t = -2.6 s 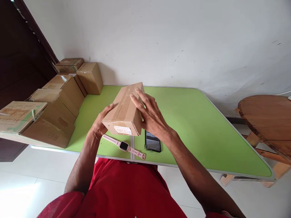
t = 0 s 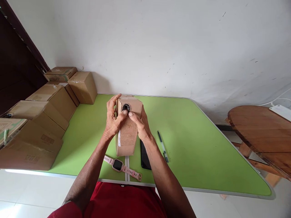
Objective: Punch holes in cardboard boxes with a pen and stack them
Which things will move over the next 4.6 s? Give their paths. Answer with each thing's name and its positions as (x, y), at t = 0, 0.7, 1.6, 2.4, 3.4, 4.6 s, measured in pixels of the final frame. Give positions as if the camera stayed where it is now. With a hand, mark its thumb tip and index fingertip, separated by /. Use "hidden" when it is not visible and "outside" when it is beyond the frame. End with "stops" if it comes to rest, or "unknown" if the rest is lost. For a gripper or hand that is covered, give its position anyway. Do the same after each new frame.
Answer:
narrow plain cardboard box with round hole: (128, 124) (135, 128) (141, 125) (136, 125) (134, 123) (132, 122)
pen with black grip: (163, 147) (163, 147) (163, 147) (207, 131) (177, 128) (164, 147)
left hand: (127, 109)/(121, 95) (136, 116)/(131, 100) (144, 133)/(133, 94) (140, 126)/(125, 93) (139, 126)/(124, 94) (136, 130)/(124, 93)
right hand: (128, 112)/(130, 98) (133, 114)/(138, 102) (175, 144)/(160, 138) (179, 121)/(173, 117) (147, 118)/(145, 120) (166, 142)/(157, 139)

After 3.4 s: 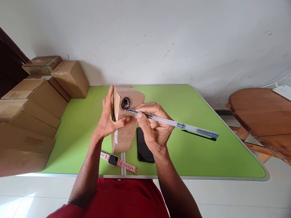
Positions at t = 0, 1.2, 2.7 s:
narrow plain cardboard box with round hole: (126, 118) (123, 117) (120, 117)
pen with black grip: (173, 124) (161, 138) (153, 132)
black smartphone: (145, 146) (145, 146) (138, 140)
left hand: (132, 120)/(112, 85) (128, 126)/(112, 84) (127, 122)/(107, 85)
right hand: (139, 112)/(136, 114) (163, 133)/(154, 131) (132, 149)/(144, 137)

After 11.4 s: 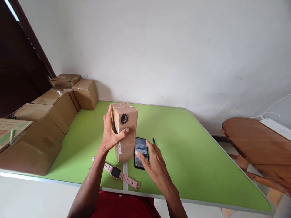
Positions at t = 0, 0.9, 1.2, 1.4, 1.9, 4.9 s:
narrow plain cardboard box with round hole: hidden (72, 105) (76, 103) (76, 105) (76, 101) (75, 99)
cardboard box with green and red print: (26, 147) (26, 147) (26, 147) (26, 147) (26, 147) (122, 133)
black smartphone: (141, 153) (144, 161) stops
right hand: (136, 152)/(141, 142) (83, 120)/(89, 107) (79, 119)/(85, 108) (80, 120)/(85, 111) (80, 118)/(83, 111) (157, 124)/(131, 122)

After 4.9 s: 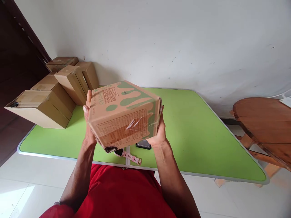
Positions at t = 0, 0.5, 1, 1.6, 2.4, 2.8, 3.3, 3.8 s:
cardboard box with green and red print: (124, 115) (132, 100) (119, 109) (133, 100) (144, 118) (147, 119) (161, 124) (168, 123)
left hand: (82, 103)/(97, 86) (119, 122)/(105, 76) unknown
right hand: (161, 103)/(133, 104) (164, 98)/(135, 108) (139, 110)/(137, 114) (131, 117)/(160, 102) (152, 101)/(163, 94) (146, 103)/(165, 93) (164, 107)/(182, 104) (165, 109)/(183, 108)

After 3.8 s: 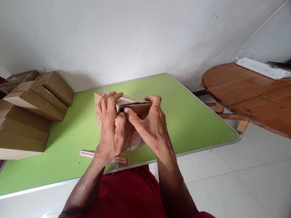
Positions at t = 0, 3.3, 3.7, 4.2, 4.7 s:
cardboard box with green and red print: (127, 122) (99, 126) (100, 127) (101, 127) (98, 119)
pen with black grip: hidden (115, 106) (115, 108) (127, 101) (162, 104)
left hand: (122, 109)/(127, 97) (92, 113)/(87, 99) (95, 116)/(87, 99) (96, 116)/(89, 99) (89, 112)/(83, 102)
right hand: (124, 108)/(144, 100) (87, 107)/(83, 108) (91, 109)/(87, 113) (104, 98)/(101, 102) (137, 91)/(136, 85)

